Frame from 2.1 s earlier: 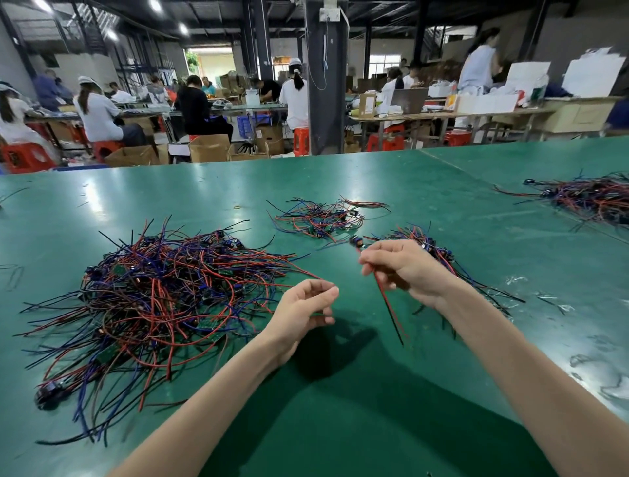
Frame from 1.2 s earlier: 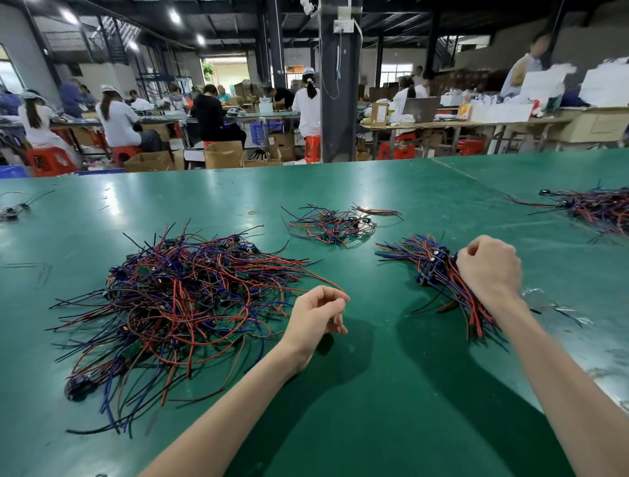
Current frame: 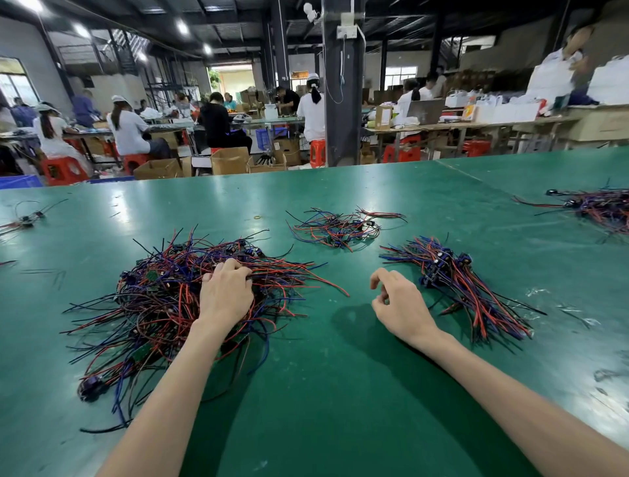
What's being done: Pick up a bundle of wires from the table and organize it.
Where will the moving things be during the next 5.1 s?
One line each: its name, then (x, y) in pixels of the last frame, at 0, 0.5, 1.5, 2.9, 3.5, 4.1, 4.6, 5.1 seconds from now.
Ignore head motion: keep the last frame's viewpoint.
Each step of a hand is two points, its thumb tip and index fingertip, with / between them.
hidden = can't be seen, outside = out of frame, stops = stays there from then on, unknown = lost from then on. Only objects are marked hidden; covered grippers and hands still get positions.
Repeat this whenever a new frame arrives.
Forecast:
red, black and blue wire bundle with small module: hidden hidden hidden (332, 273) (337, 289) (311, 279) (333, 291) (335, 294)
left hand: (248, 276)/(248, 270) (245, 273)/(249, 265) (244, 274)/(247, 269) (327, 274)/(329, 272) (339, 303)/(343, 287) (317, 281)/(319, 273) (332, 282)/(328, 282) (334, 281)/(330, 283)
right hand: (381, 300)/(373, 289) (391, 304)/(373, 290) (390, 299)/(370, 292) (359, 284)/(355, 281) (346, 292)/(350, 286) (326, 327)/(329, 322) (333, 291)/(335, 308) (336, 296)/(338, 297)

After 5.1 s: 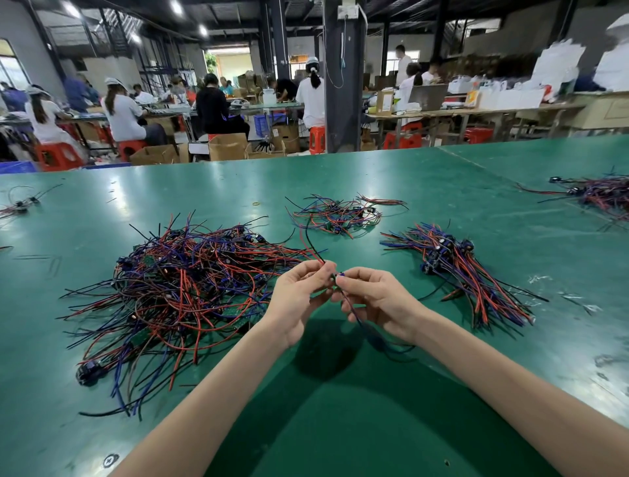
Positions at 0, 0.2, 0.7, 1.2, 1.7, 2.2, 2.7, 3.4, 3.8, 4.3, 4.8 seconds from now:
red, black and blue wire bundle with small module: (334, 279) (334, 283) (335, 284) (336, 295) (353, 303) (356, 304) (358, 304) (356, 305) (355, 308) (353, 310) (354, 314)
left hand: (334, 266)/(330, 269) (331, 267)/(334, 270) (326, 268)/(328, 254) (304, 258)/(309, 248) (318, 258)/(325, 254) (301, 250)/(313, 251) (304, 257)/(313, 248) (285, 251)/(292, 244) (284, 251)/(292, 241) (275, 247)/(293, 248) (279, 246)/(294, 247)
right hand: (336, 282)/(337, 283) (328, 296)/(342, 285) (330, 286)/(335, 291) (326, 293)/(332, 297) (328, 282)/(336, 306) (329, 287)/(341, 308) (333, 289)/(346, 310) (331, 287)/(343, 310) (330, 290)/(343, 313) (325, 293)/(339, 316) (328, 298)/(341, 320)

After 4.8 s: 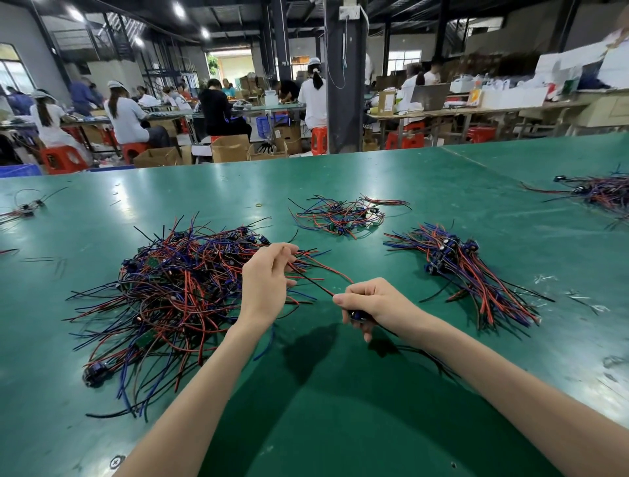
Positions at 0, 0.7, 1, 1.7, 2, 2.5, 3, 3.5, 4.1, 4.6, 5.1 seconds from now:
left hand: (282, 247)/(297, 247) (279, 249)/(295, 246) (282, 248)/(297, 243) (289, 244)/(301, 249) (294, 248)/(305, 256) (285, 243)/(297, 250) (299, 258)/(296, 282) (287, 249)/(295, 260) (287, 246)/(289, 259) (288, 246)/(285, 269) (276, 245)/(284, 253)
right hand: (331, 298)/(345, 320) (332, 294)/(345, 316) (333, 292)/(346, 315) (329, 301)/(343, 321) (325, 308)/(342, 326) (326, 306)/(342, 325) (323, 313)/(341, 332) (324, 310)/(340, 327) stops

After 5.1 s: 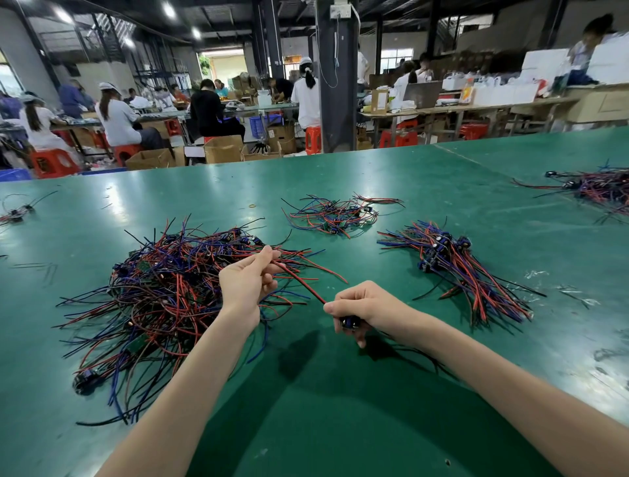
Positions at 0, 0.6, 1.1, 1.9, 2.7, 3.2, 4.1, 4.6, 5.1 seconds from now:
red, black and blue wire bundle with small module: (349, 321) (354, 295) (361, 280) (346, 272) (367, 257) (380, 252) (391, 248) (396, 237) (390, 243)
left hand: (270, 247)/(279, 254) (304, 247)/(314, 256) (368, 296)/(371, 299) (347, 292)/(357, 295) (364, 301)/(371, 308) (369, 299)/(370, 311) (368, 298)/(368, 309) (369, 309)/(359, 315) (365, 289)/(357, 296)
right hand: (323, 308)/(338, 328) (334, 272)/(335, 297) (350, 257)/(340, 274) (339, 286)/(336, 266) (357, 269)/(360, 247) (368, 262)/(374, 244) (380, 256)/(388, 244) (385, 243)/(392, 233) (378, 250)/(384, 239)

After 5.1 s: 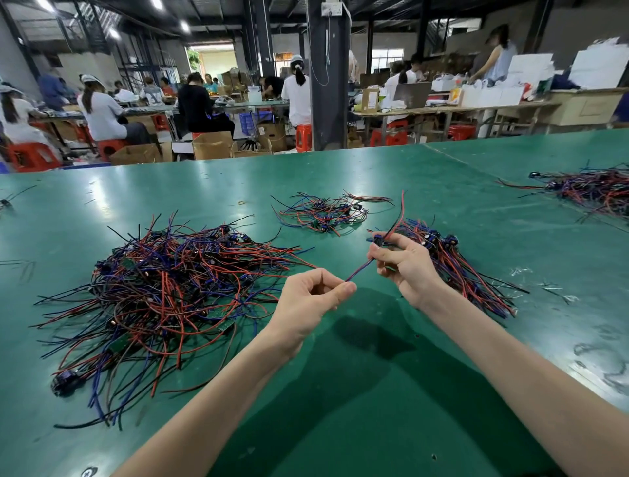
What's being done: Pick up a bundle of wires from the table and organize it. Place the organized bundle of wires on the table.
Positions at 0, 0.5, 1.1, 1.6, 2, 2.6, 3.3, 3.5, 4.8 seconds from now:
red, black and blue wire bundle with small module: (378, 241) (360, 253) (380, 236) (434, 239) hidden hidden hidden hidden hidden
left hand: (354, 287)/(345, 294) (360, 290)/(349, 296) (356, 307)/(343, 323) (353, 307)/(347, 322) (355, 310)/(348, 325) (281, 233)/(284, 236) (221, 244)/(209, 245) (216, 249)/(209, 249) (277, 254)/(289, 249)
right hand: (367, 248)/(372, 237) (348, 262)/(354, 248) (370, 243)/(373, 229) (435, 242)/(439, 232) (439, 250)/(424, 224) (351, 287)/(342, 266) (344, 282)/(334, 267) (346, 282)/(336, 267) (390, 270)/(373, 263)

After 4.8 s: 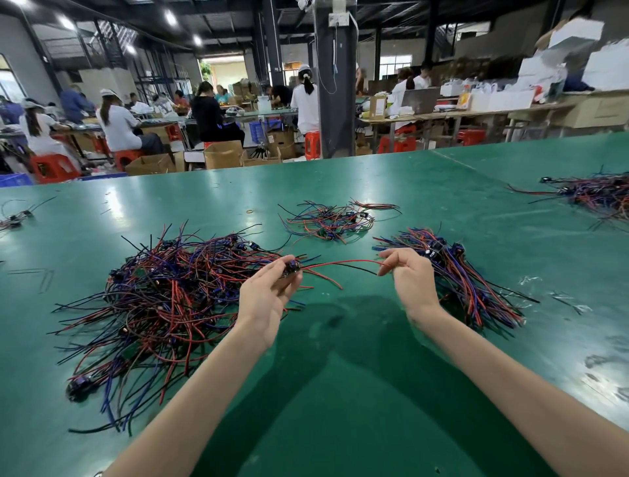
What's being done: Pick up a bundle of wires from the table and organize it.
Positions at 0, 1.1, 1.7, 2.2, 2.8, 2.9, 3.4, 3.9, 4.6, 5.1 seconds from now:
red, black and blue wire bundle with small module: (295, 267) (334, 311) (337, 314) (340, 319) (349, 318) (346, 316) (347, 317) (347, 323) stops
left hand: (282, 263)/(294, 259) (328, 296)/(289, 263) (329, 293)/(329, 280) (327, 285)/(332, 292) (326, 282)/(326, 294) (314, 273)/(318, 285) (304, 275)/(312, 273) (312, 276)/(301, 286) (288, 268)/(294, 269) (293, 266)/(288, 273)
right hand: (396, 279)/(378, 272) (326, 304)/(330, 315) (326, 304)/(326, 311) (328, 311)/(337, 309) (330, 308)/(344, 311) (327, 307)/(342, 311) (328, 308)/(340, 315) (330, 313)/(345, 317) stops

